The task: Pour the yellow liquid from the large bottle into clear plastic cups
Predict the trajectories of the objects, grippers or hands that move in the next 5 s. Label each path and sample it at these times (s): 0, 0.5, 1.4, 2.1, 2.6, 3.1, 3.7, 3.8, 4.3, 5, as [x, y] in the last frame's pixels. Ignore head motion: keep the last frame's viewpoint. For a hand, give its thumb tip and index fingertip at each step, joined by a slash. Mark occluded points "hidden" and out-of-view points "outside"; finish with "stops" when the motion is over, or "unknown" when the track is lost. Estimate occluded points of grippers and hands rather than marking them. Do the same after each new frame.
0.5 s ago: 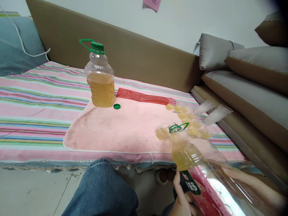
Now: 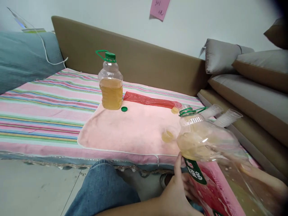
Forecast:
large open plastic bottle with pink label: [214, 168] [208, 143] [112, 105] [106, 106] [104, 100] stops
clear plastic cup: [168, 135] [168, 135] [168, 135] [168, 135] [168, 135] [168, 135] [169, 133] [169, 133] [169, 133] [169, 127]
left hand: outside/[175, 155] [166, 173]/[141, 126] [100, 130]/[94, 124] [108, 125]/[97, 120] [140, 127]/[134, 121] [163, 136]/[158, 125] [172, 138]/[162, 122] [172, 138]/[162, 122] [173, 137]/[162, 121] [174, 130]/[162, 115]

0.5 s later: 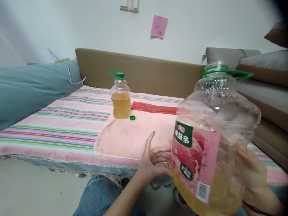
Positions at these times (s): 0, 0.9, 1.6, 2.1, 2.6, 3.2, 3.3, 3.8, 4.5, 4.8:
large open plastic bottle with pink label: [214, 147] [123, 115] [118, 116] [116, 111] stops
clear plastic cup: [175, 142] [175, 142] [175, 142] [175, 142] [175, 142] [177, 139] [177, 139] [178, 139] [178, 133] [182, 126]
left hand: [174, 175]/[149, 132] [115, 137]/[109, 132] [121, 133]/[111, 128] [148, 133]/[142, 128] [171, 142]/[165, 131] [181, 144]/[169, 128] [181, 144]/[169, 128] [181, 143]/[169, 128] [182, 135]/[168, 122] [186, 128]/[174, 115]
right hand: [229, 138]/[206, 122] [121, 121]/[128, 108] [152, 113]/[139, 110] [187, 133]/[182, 122] [193, 130]/[191, 129] [200, 136]/[199, 134] [200, 136]/[199, 135] [204, 130]/[197, 139] [190, 144]/[191, 141] [192, 140]/[189, 139]

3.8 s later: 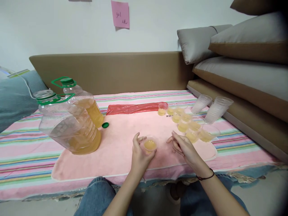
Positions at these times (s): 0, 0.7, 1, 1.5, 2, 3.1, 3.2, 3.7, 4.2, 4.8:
clear plastic cup: [150, 145] [150, 138] [155, 128] [165, 117] [167, 115] stops
left hand: [154, 149]/[140, 134] [154, 140]/[138, 127] [159, 129]/[145, 117] [169, 119]/[157, 108] [171, 117]/[157, 107] [171, 117]/[158, 107] [171, 117]/[158, 107] [171, 116]/[158, 106] [171, 117]/[158, 107] [164, 121]/[152, 111]
right hand: [172, 133]/[168, 143] [162, 150]/[164, 144] [163, 144]/[162, 142] unknown

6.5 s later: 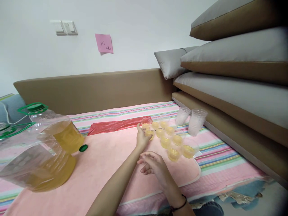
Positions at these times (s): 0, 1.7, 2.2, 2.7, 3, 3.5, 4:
clear plastic cup: hidden [196, 116] [197, 115] [200, 116] [203, 111] [158, 125] [128, 168]
left hand: [151, 135]/[141, 123] [137, 175]/[137, 182] unknown
right hand: [142, 153]/[142, 156] [195, 114]/[203, 106] [195, 112]/[206, 103] [198, 113]/[210, 104] [201, 107]/[214, 98] [157, 128]/[162, 108] [124, 173]/[129, 151]

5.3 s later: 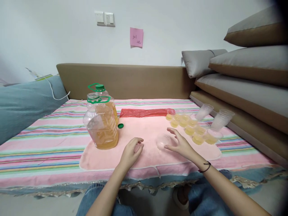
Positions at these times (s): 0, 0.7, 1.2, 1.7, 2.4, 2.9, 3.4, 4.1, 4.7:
large open plastic bottle with pink label: [101, 124] [101, 124] [105, 129] [105, 129] [124, 119] [159, 144] [220, 185] [204, 188] [207, 186]
left hand: [141, 145]/[143, 142] [68, 149]/[68, 145] [68, 148]/[61, 146] [70, 146]/[65, 145] [79, 141]/[79, 141] [131, 145]/[132, 145] [185, 187]/[183, 156] [192, 189]/[180, 155] [192, 183]/[184, 160]
right hand: [164, 145]/[167, 130] [117, 136]/[118, 125] [98, 140]/[108, 118] [97, 137]/[107, 119] [115, 130]/[123, 112] unknown

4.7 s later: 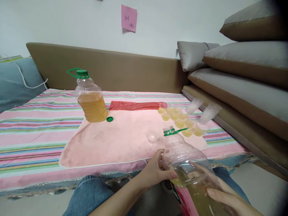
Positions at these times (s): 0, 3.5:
large open plastic bottle with pink label: [194, 177] [189, 171]
left hand: [180, 178]/[173, 153] [172, 164]/[175, 153]

